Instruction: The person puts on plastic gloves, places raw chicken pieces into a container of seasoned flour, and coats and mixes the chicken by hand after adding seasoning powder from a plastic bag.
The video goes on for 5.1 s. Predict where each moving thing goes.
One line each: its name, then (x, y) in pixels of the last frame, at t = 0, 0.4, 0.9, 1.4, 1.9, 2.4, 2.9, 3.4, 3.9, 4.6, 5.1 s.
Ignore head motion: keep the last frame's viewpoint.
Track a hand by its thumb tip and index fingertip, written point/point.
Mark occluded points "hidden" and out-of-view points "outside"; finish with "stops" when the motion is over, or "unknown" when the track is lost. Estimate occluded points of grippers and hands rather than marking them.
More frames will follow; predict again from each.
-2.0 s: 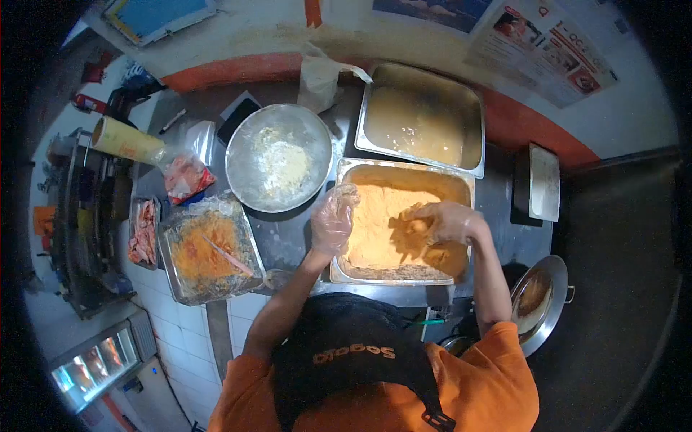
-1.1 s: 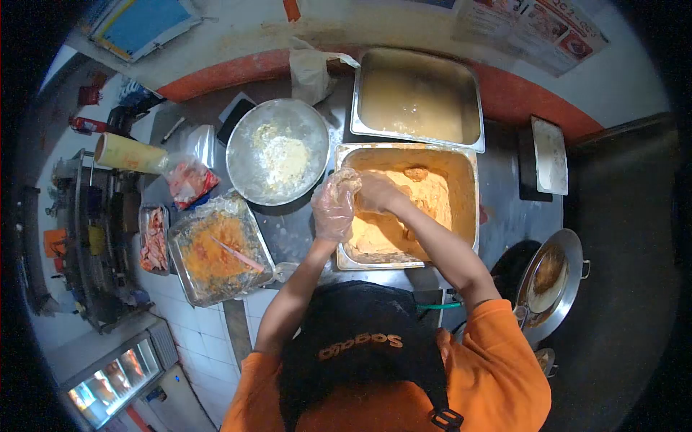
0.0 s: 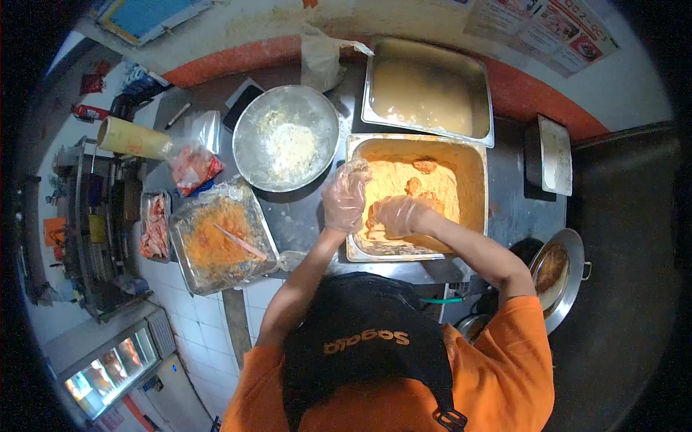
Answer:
handful of floured chicken pieces: (375, 221) (407, 182) (451, 103) (443, 111) (436, 118) (448, 109) (422, 189) (414, 196) stops
left hand: (360, 176)/(362, 165) (362, 170)/(361, 158) (365, 159)/(369, 144) (360, 155)/(366, 135) (358, 153)/(367, 132) (341, 171)/(342, 154) (247, 267)/(242, 255) (245, 287)/(237, 279) (245, 323)/(237, 314) (213, 370)/(209, 365) (245, 396)/(241, 393)
right hand: (380, 229)/(379, 220) (410, 183)/(407, 170) (449, 105)/(451, 102) (445, 134)/(447, 129) (436, 120)/(446, 124) (444, 110)/(442, 112) (433, 198)/(425, 175) (431, 203)/(441, 169) (453, 199)/(475, 170) (452, 313)/(444, 296) (322, 297)/(321, 292)

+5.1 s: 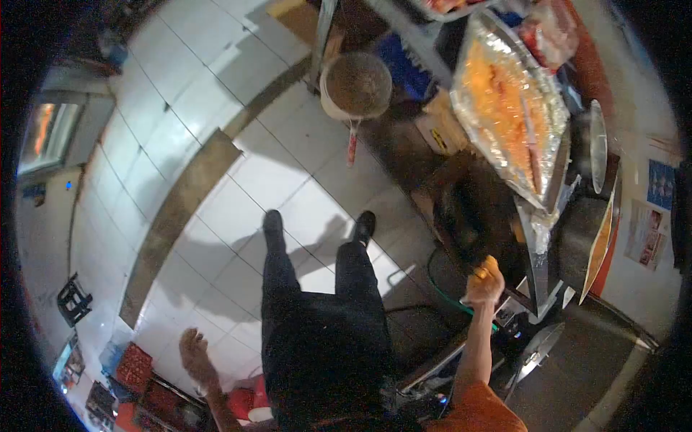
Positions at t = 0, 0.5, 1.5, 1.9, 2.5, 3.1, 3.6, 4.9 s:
plastic bag of orange seasoning powder: hidden (479, 129) (445, 262) (535, 308) (665, 292) (649, 246) (612, 235) (598, 224)
pink knife: (530, 140) (530, 140) (530, 140) (530, 140) (530, 133) (631, 240) (618, 255) (605, 224)
left hand: (201, 343)/(190, 331) (230, 346)/(221, 341) (372, 331)/(362, 301) (472, 361)/(462, 355) unknown
right hand: (495, 266)/(493, 260) (485, 158)/(481, 159) (465, 257)/(452, 251) (546, 347)/(522, 351) (550, 171)/(544, 172) (628, 270)/(630, 258) (619, 274)/(624, 265) (609, 252)/(614, 236)

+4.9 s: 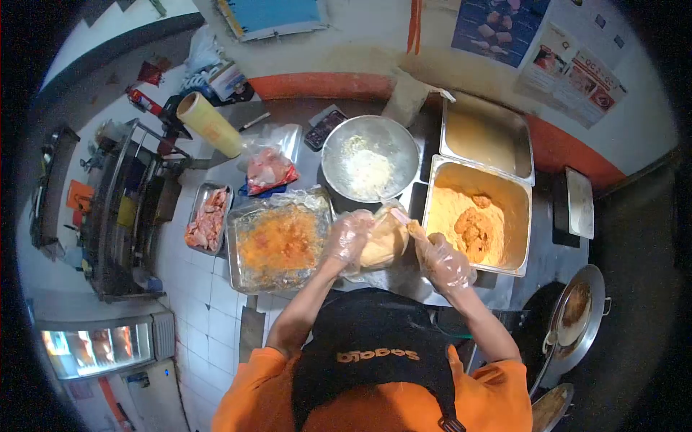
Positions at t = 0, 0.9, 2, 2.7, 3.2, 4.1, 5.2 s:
plastic bag of orange seasoning powder: (382, 240) (380, 239) (378, 245) (389, 243) (390, 241) (432, 212) (439, 220)
pink knife: (407, 221) (395, 201) hidden hidden hidden hidden hidden
left hand: (373, 225)/(375, 222) (371, 210)/(376, 211) (370, 203)/(372, 202) (381, 237)/(368, 223) (389, 243)/(382, 244) (511, 208)/(497, 196) (496, 210)/(484, 200)
right hand: (422, 246)/(416, 224) (408, 211)/(405, 201) (396, 243)/(403, 242) (401, 220)/(392, 209) (454, 247)/(461, 213) (441, 237)/(433, 220) (449, 240)/(438, 228)

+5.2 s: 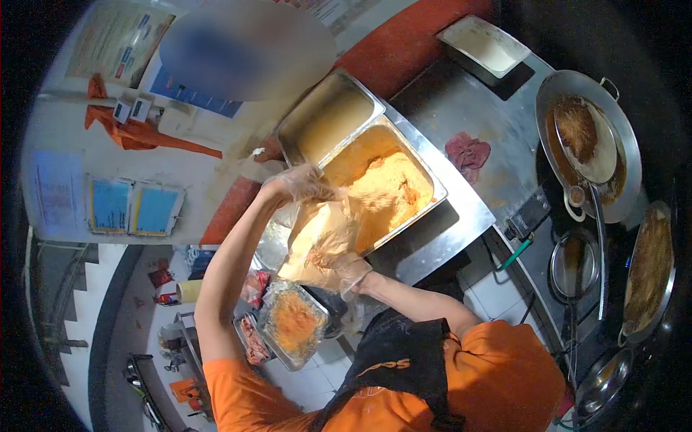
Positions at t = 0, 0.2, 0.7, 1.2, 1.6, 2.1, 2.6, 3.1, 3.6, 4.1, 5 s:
plastic bag of orange seasoning powder: (322, 238) (323, 239) (323, 243) (323, 240) (284, 260) (309, 278) stops
left hand: (335, 192)/(324, 195) (332, 194)/(328, 197) (322, 205)/(321, 207) (274, 235)/(279, 229) (237, 282)/(237, 274) (275, 287)/(275, 281) (274, 294)/(273, 291) (286, 248)/(272, 240) (360, 182)/(366, 187) (359, 201)/(356, 205) (351, 202)/(365, 207)
right hand: (318, 256)/(309, 252) (317, 259)/(310, 256) (312, 258)/(309, 252) (309, 283)/(320, 253) (290, 297)/(284, 262) (309, 294)/(301, 269) (354, 215)/(345, 197) (371, 200)/(349, 184) (378, 211)/(382, 180) (355, 209)/(353, 185) (368, 221)/(370, 191)

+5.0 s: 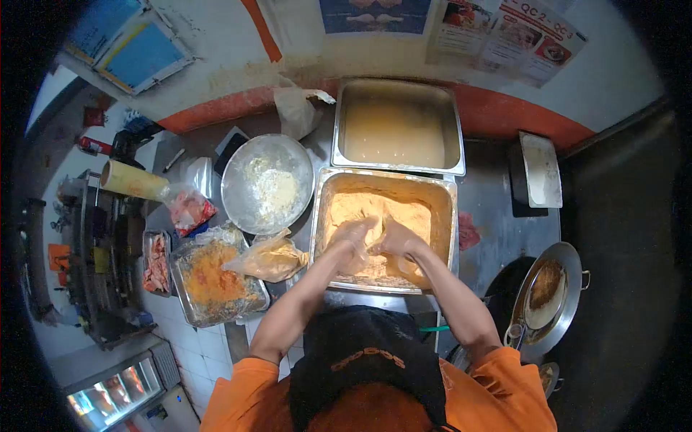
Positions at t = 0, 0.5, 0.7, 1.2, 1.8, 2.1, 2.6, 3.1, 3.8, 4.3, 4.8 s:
left hand: (366, 217)/(367, 224) (358, 214)/(352, 221) (371, 222)/(371, 227) (362, 218)/(353, 227) (358, 205)/(354, 213) (369, 202)/(359, 208) (360, 218)/(348, 215) (370, 219)/(351, 233) (357, 199)/(353, 207) (369, 235)/(354, 233) (366, 196)/(359, 202)
right hand: (373, 250)/(385, 217) (384, 240)/(384, 226) (370, 254)/(380, 218) (386, 235)/(397, 229) (385, 225)/(389, 215) (375, 231)/(380, 222) (381, 243)/(382, 211) (380, 242)/(385, 226) (375, 211)/(385, 213) (368, 258)/(379, 220) (373, 221)/(375, 217)

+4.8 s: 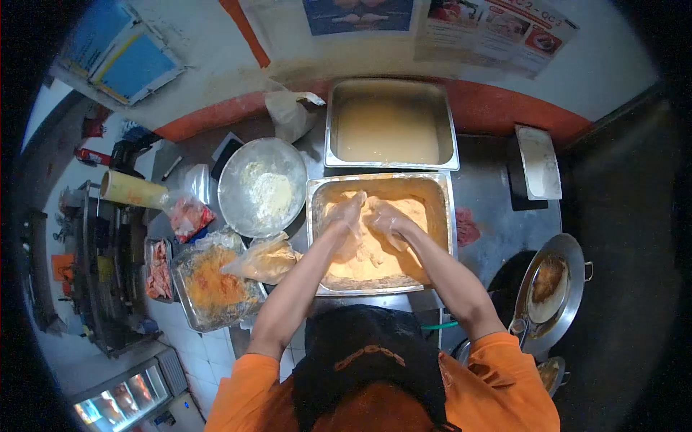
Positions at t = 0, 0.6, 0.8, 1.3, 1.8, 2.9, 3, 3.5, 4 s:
left hand: (360, 196)/(355, 202) (359, 228)/(352, 231) (353, 199)/(350, 208) (364, 233)/(347, 235) (352, 201)/(350, 212) (353, 222)/(345, 226) (358, 240)/(344, 236) (348, 214)/(349, 224) (367, 241)/(357, 248)
right hand: (369, 220)/(371, 216) (368, 232)/(370, 214) (371, 212)/(378, 210) (364, 259)/(376, 221) (370, 214)/(374, 214) (372, 230)/(378, 229) (376, 244)/(383, 236) (383, 225)/(385, 213) (382, 255)/(385, 234)

